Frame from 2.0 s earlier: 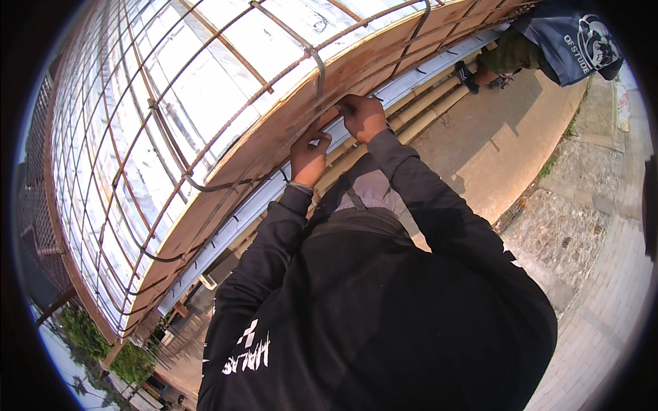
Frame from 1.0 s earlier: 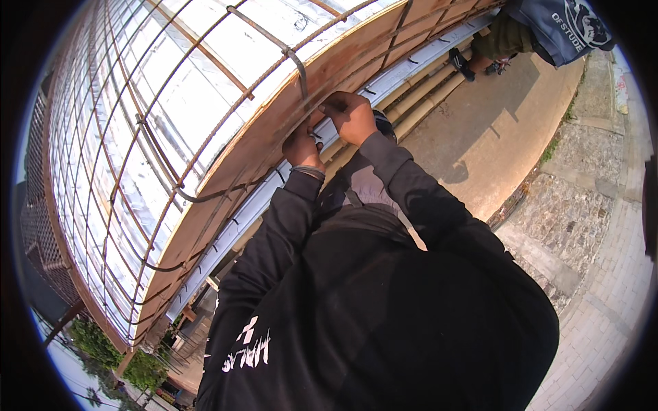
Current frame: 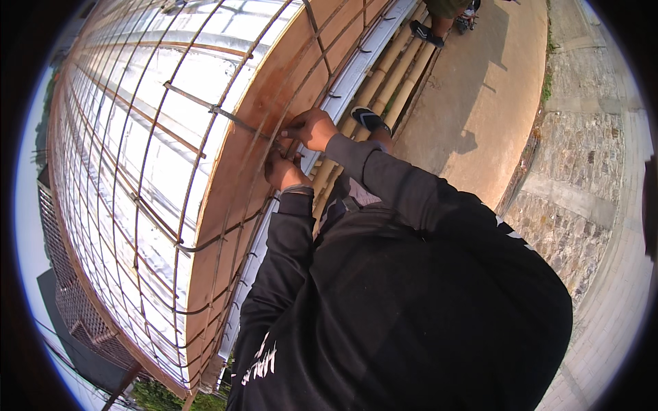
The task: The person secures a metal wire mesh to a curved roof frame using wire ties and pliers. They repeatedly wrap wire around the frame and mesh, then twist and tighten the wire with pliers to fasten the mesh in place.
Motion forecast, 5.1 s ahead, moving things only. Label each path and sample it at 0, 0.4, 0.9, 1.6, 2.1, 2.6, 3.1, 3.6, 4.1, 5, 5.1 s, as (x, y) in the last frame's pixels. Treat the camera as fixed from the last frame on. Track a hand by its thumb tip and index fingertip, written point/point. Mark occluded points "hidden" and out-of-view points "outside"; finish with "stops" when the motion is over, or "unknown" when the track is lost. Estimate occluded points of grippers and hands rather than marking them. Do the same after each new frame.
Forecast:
thin wire tie: (278, 141) (280, 137) (285, 131) (289, 129) (291, 135) (290, 138) hidden hidden hidden (298, 112) (301, 109)
left hand: (276, 149)/(278, 144) (276, 141)/(280, 136) (273, 147)/(277, 144) (278, 142)/(284, 147) (278, 145)/(284, 148) (278, 143)/(286, 146) (299, 118)/(303, 113) (295, 112)/(298, 108) (281, 142)/(290, 141) (286, 139)/(300, 137) (285, 137)/(301, 135)
right hand: (287, 135)/(289, 131) (281, 131)/(286, 131) (288, 133)/(289, 127) (298, 120)/(301, 118) (296, 126)/(297, 124) (292, 129)/(297, 114) (292, 125)/(300, 114) (281, 125)/(288, 115) (284, 132)/(289, 123) (308, 101)/(310, 91) (311, 94)/(313, 81)

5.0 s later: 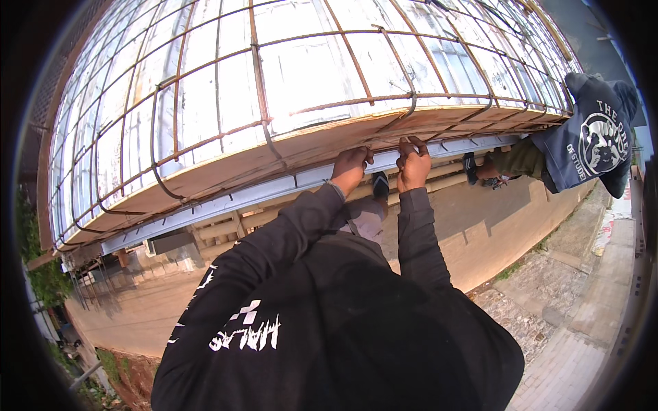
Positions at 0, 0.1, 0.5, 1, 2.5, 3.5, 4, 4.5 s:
thin wire tie: (389, 142) (393, 142) (390, 143) (394, 158) (399, 142) (386, 140) (392, 148) (379, 147)
left hand: (364, 148)/(372, 157) (367, 147)/(375, 156) (368, 147)/(377, 155) (395, 166)/(392, 175) (388, 140)/(392, 137) (390, 139)/(396, 146) (384, 150)/(389, 155) (369, 145)/(375, 148)
right hand: (401, 143)/(407, 138) (408, 142)/(414, 134) (412, 138)/(412, 136) (411, 147)/(410, 135) (400, 138)/(403, 129) (427, 144)/(436, 141) (394, 156)/(401, 149) (383, 151)/(387, 164)

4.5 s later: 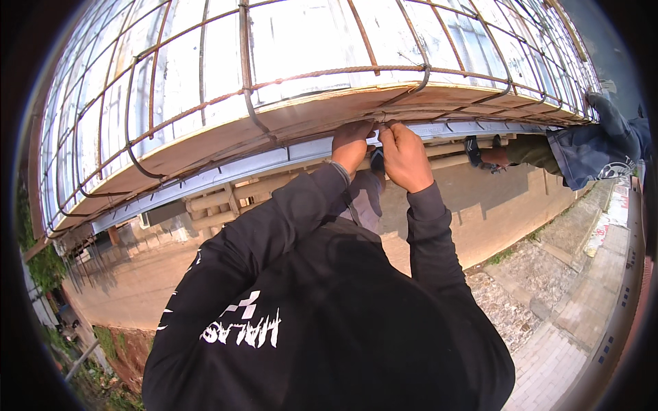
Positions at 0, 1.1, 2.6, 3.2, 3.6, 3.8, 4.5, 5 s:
thin wire tie: (380, 122) (379, 120) (372, 117) (364, 123) (369, 122) (367, 125) (353, 125) (366, 121)
left hand: (369, 119)/(376, 123) (375, 124)/(372, 130) (361, 119)/(356, 126) (399, 154)/(385, 154) (390, 162)/(379, 138) (383, 172)/(376, 144) (343, 174)/(339, 151) (343, 186)/(342, 168)
right hand: (385, 127)/(388, 142) (393, 115)/(387, 117) (389, 129)/(387, 133) (367, 138)/(360, 140) (371, 122)/(359, 133) (364, 123)/(362, 138) (355, 126)/(352, 118) (365, 136)/(370, 135)

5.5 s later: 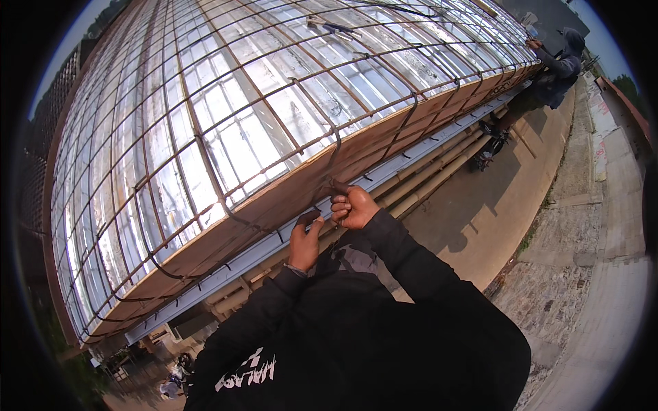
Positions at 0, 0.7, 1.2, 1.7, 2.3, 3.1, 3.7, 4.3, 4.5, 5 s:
blue-handled pliers: (332, 27) (327, 22) (332, 15) (431, 144) (364, 237) (351, 221) (354, 222) (347, 203) (347, 212) (357, 223)
left hand: (321, 219)/(320, 217) (332, 185)/(339, 182) (329, 190)/(335, 187) (335, 198)/(337, 200) (335, 217)/(330, 213) (347, 219)/(336, 206) (346, 222)/(341, 206) (340, 218)/(338, 211) (328, 204)/(330, 207) (352, 194)/(362, 209)
right hand: (340, 185)/(335, 193) (329, 29)/(338, 27) (334, 25)/(340, 27) (423, 160)/(398, 163) (365, 251)/(358, 246) (347, 242)/(336, 221) (353, 238)/(339, 219) (347, 214)/(348, 216) (343, 222)/(347, 225) (357, 241)/(354, 219)

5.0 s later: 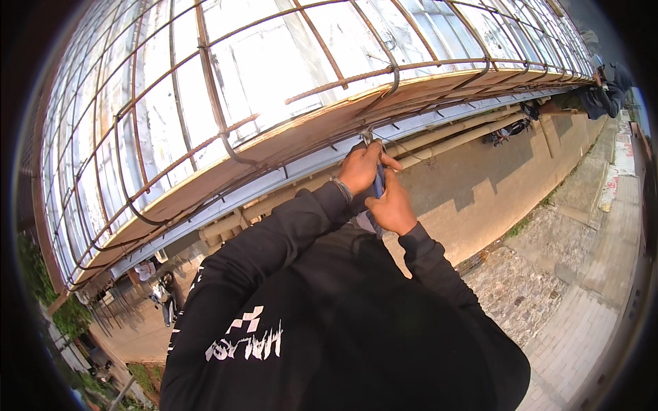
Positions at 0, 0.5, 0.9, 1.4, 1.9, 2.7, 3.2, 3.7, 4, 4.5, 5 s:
blue-handled pliers: (377, 175) (401, 151) (395, 161) (395, 158) (399, 155) (396, 162) (403, 140) (394, 162) (393, 168) (408, 145) (394, 162)
left hand: (381, 143)/(387, 162) (402, 150)/(404, 157) (395, 131)/(394, 145) (403, 142)/(410, 157) (399, 134)/(405, 143) (398, 134)/(392, 154) (410, 127)/(417, 134) (402, 137)/(402, 152) (403, 139)/(399, 158) (413, 133)/(415, 146) (403, 139)/(411, 145)
right hand: (374, 196)/(375, 170) (433, 173)/(405, 175) (412, 174)/(402, 175) (426, 188)/(403, 188) (408, 178)/(411, 145) (390, 189)/(394, 178) (426, 159)/(417, 141) (399, 186)/(396, 193) (402, 184)/(394, 193) (417, 162)/(423, 151) (412, 195)/(399, 187)

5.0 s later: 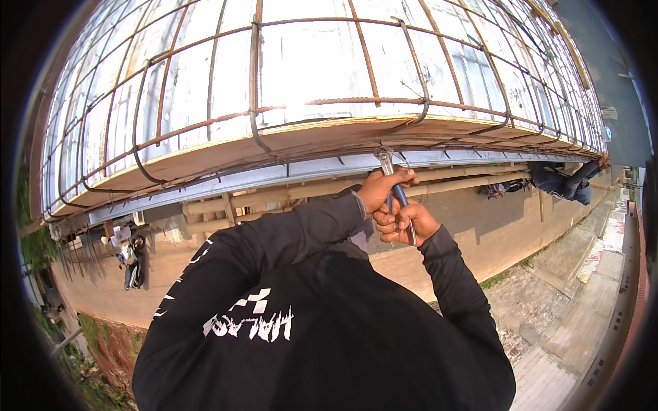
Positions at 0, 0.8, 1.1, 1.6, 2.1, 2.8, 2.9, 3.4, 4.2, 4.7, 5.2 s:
blue-handled pliers: (395, 188) (384, 189) (371, 213) (469, 6) (448, 30) (458, 36) stops
thin wire tie: hidden hidden hidden hidden hidden (340, 190) (336, 190) (331, 195) (323, 230) (312, 191) (321, 213)
left hand: (409, 169)/(414, 176) (401, 159)/(401, 167) (356, 178)/(364, 184) (349, 190)/(354, 191) (349, 185)/(369, 195) (335, 176)/(346, 180) (331, 184)/(343, 184) (313, 186)/(320, 186) (242, 185)/(231, 202) (280, 100)/(282, 85) (294, 108)/(292, 88)
right hand: (404, 223)/(394, 212) (361, 213)/(373, 216) (372, 237)/(356, 235) (475, 19)/(483, 14) (461, 34)/(469, 20) (338, 199)/(330, 195) (339, 201)/(330, 203) (328, 205)/(318, 213) (331, 236)/(306, 256) (330, 193)/(324, 191) (333, 209)/(325, 222)

